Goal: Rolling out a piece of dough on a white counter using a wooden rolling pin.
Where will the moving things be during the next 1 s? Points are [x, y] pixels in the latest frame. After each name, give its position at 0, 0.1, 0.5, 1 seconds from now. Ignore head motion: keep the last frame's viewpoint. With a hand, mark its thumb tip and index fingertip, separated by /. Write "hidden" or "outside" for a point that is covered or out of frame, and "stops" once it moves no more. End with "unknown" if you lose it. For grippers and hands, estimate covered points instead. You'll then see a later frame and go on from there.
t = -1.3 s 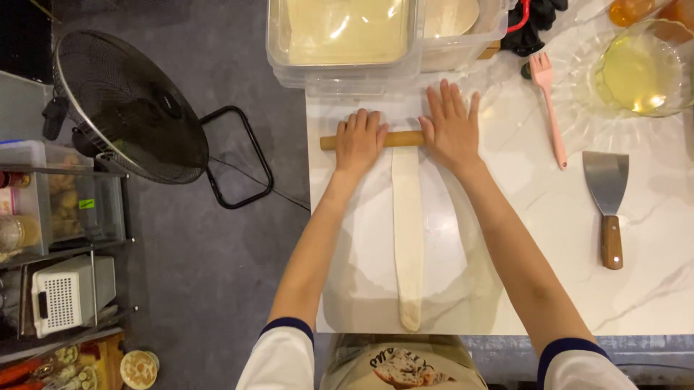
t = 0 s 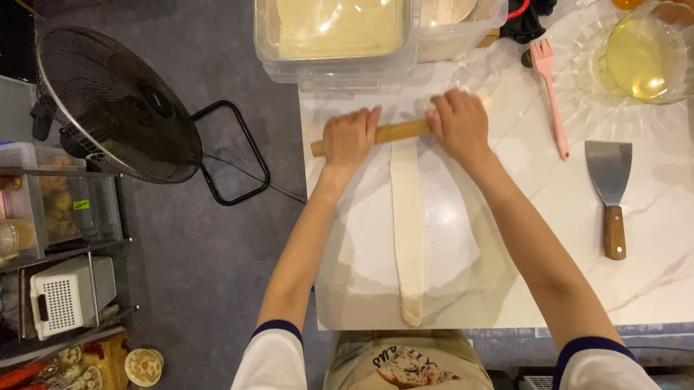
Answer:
wooden rolling pin: [393, 132] [394, 155] [401, 205] [405, 253]
left hand: [377, 111]/[366, 127] [380, 135]/[368, 147] [374, 159]/[366, 146] [381, 265]/[372, 241]
right hand: [429, 113]/[434, 103] [426, 142]/[432, 126] [438, 150]/[444, 122] [433, 262]/[442, 230]

